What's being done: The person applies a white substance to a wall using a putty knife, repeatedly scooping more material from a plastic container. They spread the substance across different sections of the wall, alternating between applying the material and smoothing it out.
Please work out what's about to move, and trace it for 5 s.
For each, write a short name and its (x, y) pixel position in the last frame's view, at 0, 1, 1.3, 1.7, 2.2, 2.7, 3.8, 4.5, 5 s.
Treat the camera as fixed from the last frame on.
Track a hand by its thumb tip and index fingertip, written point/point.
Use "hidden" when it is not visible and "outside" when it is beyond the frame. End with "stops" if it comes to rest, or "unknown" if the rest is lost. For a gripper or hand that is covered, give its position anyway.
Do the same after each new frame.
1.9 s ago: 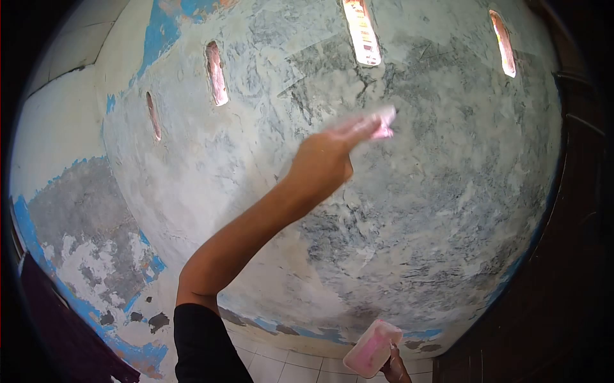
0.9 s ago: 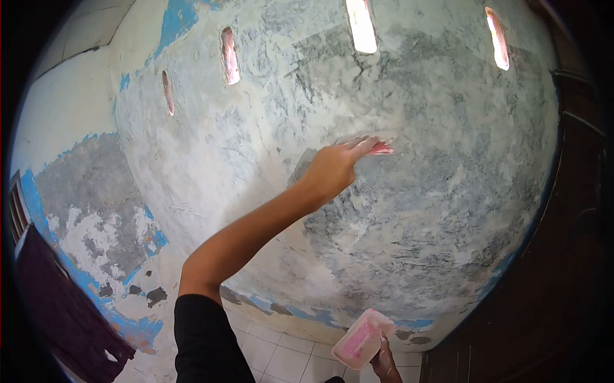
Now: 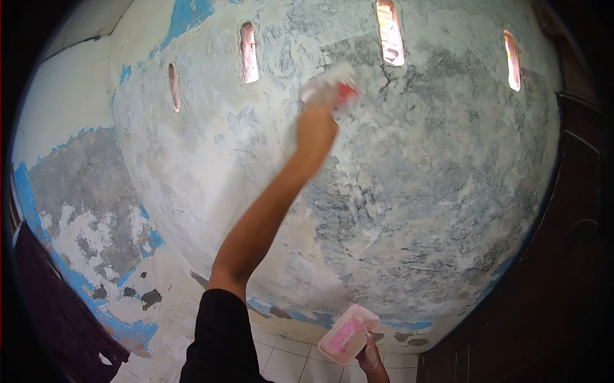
red putty scraper: (331, 88) (290, 98) (364, 153) (362, 172) (349, 128) (379, 169) (351, 159) (329, 128) (344, 163)
pink plastic container: (348, 334) (343, 333) (340, 333) (347, 331) (354, 334) (368, 331) (370, 329) (370, 336) (370, 334)
left hand: (323, 116)/(336, 85) (286, 109)/(297, 91) (351, 177)/(364, 146) (349, 192)/(368, 166) (345, 150)/(351, 121) (373, 189)/(384, 161) (345, 182)/(353, 155) (320, 156)/(324, 131) (337, 186)/(352, 160)
right hand: (368, 329)/(357, 325) (362, 327)/(350, 326) (362, 334)/(345, 326) (367, 326)/(354, 322) (373, 330)/(359, 328) (385, 327)/(374, 323) (389, 326)/(378, 321) (386, 332)/(377, 329) (388, 332)/(377, 327)

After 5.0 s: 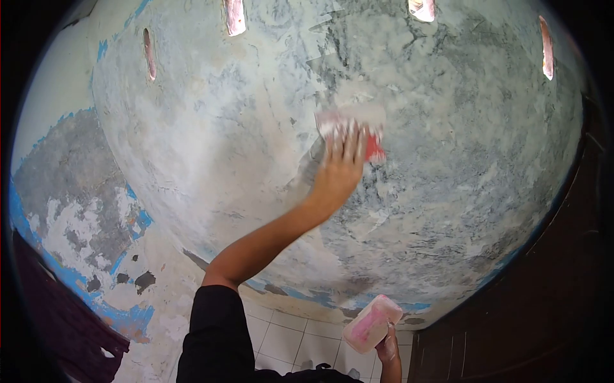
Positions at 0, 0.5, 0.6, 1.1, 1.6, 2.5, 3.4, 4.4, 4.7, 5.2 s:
red putty scraper: (353, 133) (313, 89) (343, 108) (371, 147) (356, 110) (340, 104) (326, 103) (327, 97) (435, 129) (415, 170)
pink plastic container: (372, 324) (369, 330) (371, 330) (389, 327) (386, 333) (378, 336) (394, 337) (395, 335) (392, 334) (389, 337)
left hand: (343, 161)/(364, 130) (302, 125)/(310, 88) (332, 144)/(340, 106) (366, 173)/(382, 142) (352, 149)/(355, 113) (346, 139)/(349, 98) (332, 142)/(335, 100) (340, 134)/(339, 89) (419, 158)/(432, 124) (397, 187)/(418, 157)
right hand: (392, 323)/(380, 316) (387, 326)/(377, 321) (389, 326)/(379, 321) (407, 320)/(394, 318) (402, 325)/(389, 324) (398, 328)/(382, 325) (414, 332)/(398, 326) (417, 331)/(401, 325) (415, 333)/(400, 324) (412, 339)/(396, 329)

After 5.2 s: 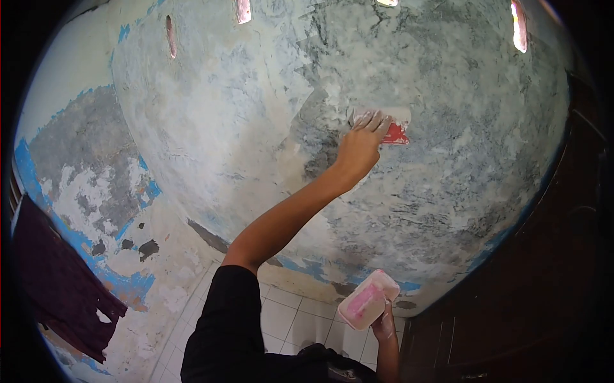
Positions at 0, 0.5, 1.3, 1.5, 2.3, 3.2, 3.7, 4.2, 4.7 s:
red putty scraper: (384, 125) (399, 125) (341, 271) (335, 263) (319, 260) (322, 274) (310, 257) (305, 112) (314, 139)
pink plastic container: (368, 299) (369, 304) (361, 283) (349, 278) (329, 269) (324, 269) (330, 266) (342, 273) (353, 284)
left hand: (369, 140)/(385, 113) (388, 142)/(399, 123) (330, 277)/(335, 270) (325, 275)/(330, 267) (312, 269)/(317, 262) (317, 271)/(313, 272) (305, 259)/(308, 253) (296, 130)/(308, 107) (304, 159)/(320, 135)
right hand: (391, 302)/(377, 292) (388, 305)/(376, 296) (379, 282)/(378, 278) (362, 276)/(363, 277) (345, 268)/(342, 267) (340, 271)/(336, 270) (342, 267)/(340, 270) (360, 274)/(353, 275) (369, 286)/(367, 288)

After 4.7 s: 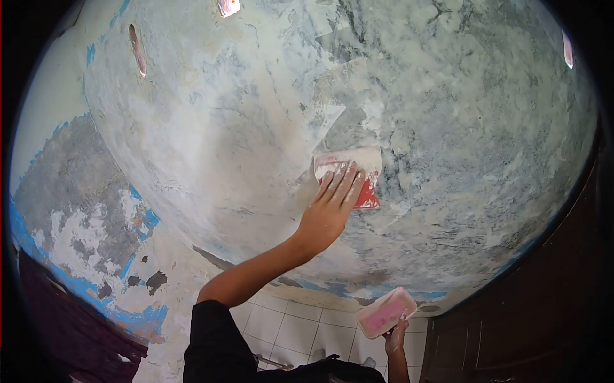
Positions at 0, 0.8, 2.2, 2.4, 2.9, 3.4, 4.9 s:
red putty scraper: (349, 177) (364, 140) (342, 179) (306, 156) (347, 163) (298, 157) (348, 194)
pink plastic container: (387, 312) (384, 313) (385, 315) (381, 313) (377, 316) (378, 315) (370, 312)
left hand: (337, 204)/(358, 173) (342, 170)/(365, 134) (325, 200)/(345, 176) (301, 185)/(304, 155) (323, 191)/(341, 156) (294, 190)/(295, 153) (327, 212)/(345, 181)
right hand: (404, 314)/(400, 313) (401, 315)/(398, 314) (403, 315)/(399, 313) (400, 314)/(396, 311) (396, 317)/(392, 316) (396, 316)/(393, 316) (386, 312)/(386, 312)

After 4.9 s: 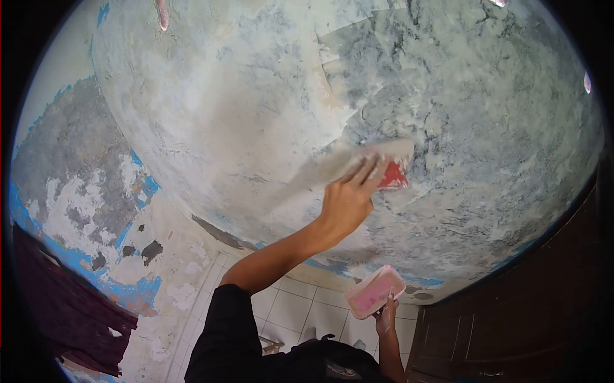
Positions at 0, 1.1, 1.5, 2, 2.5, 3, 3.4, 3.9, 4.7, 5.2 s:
red putty scraper: (383, 166) (391, 123) (406, 159) (338, 86) (419, 115) (383, 92) (432, 165) (428, 171) (434, 188) (459, 171)
pink plastic container: (375, 292) (380, 292) (385, 293) (394, 298) (396, 298) (398, 298) (399, 299) (399, 302) (413, 301) (416, 307)
left hand: (358, 182)/(383, 152) (375, 156)/(391, 116) (385, 189)/(404, 155) (339, 123)/(336, 88) (409, 150)/(430, 117) (382, 136)/(387, 92) (414, 195)/(438, 164) (408, 192)/(433, 162) (420, 208)/(446, 186) (441, 194)/(466, 169)
right hand: (392, 293)/(390, 293) (396, 293)/(395, 294) (400, 295)/(399, 295) (410, 302)/(409, 302) (410, 300)/(410, 300) (413, 302)/(412, 300) (414, 303)/(413, 302) (414, 306)/(413, 305) (428, 306)/(427, 304) (430, 309)/(427, 307)

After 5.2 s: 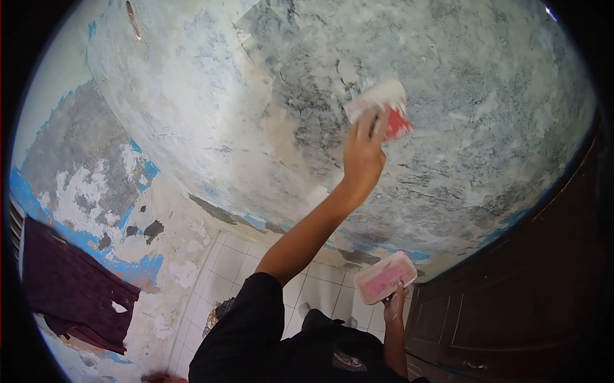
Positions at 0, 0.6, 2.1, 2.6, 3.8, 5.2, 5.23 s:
red putty scraper: (382, 113) (353, 141) (297, 75) (320, 50) (283, 10) (272, 239) (270, 239)
pink plastic container: (386, 278) (379, 277) (359, 263) (347, 258) (358, 263) (289, 255) (288, 255)
left hand: (368, 140)/(385, 109) (339, 159)/(360, 139) (281, 99)/(298, 65) (303, 80)/(318, 45) (275, 40)/(277, 11) (266, 246)/(267, 244) (265, 245)/(266, 243)
right hand: (400, 281)/(401, 279) (394, 280)/(396, 279) (372, 264)/(375, 265) (359, 259)/(365, 262) (372, 267)/(372, 266) (300, 257)/(304, 249) (299, 255)/(303, 248)

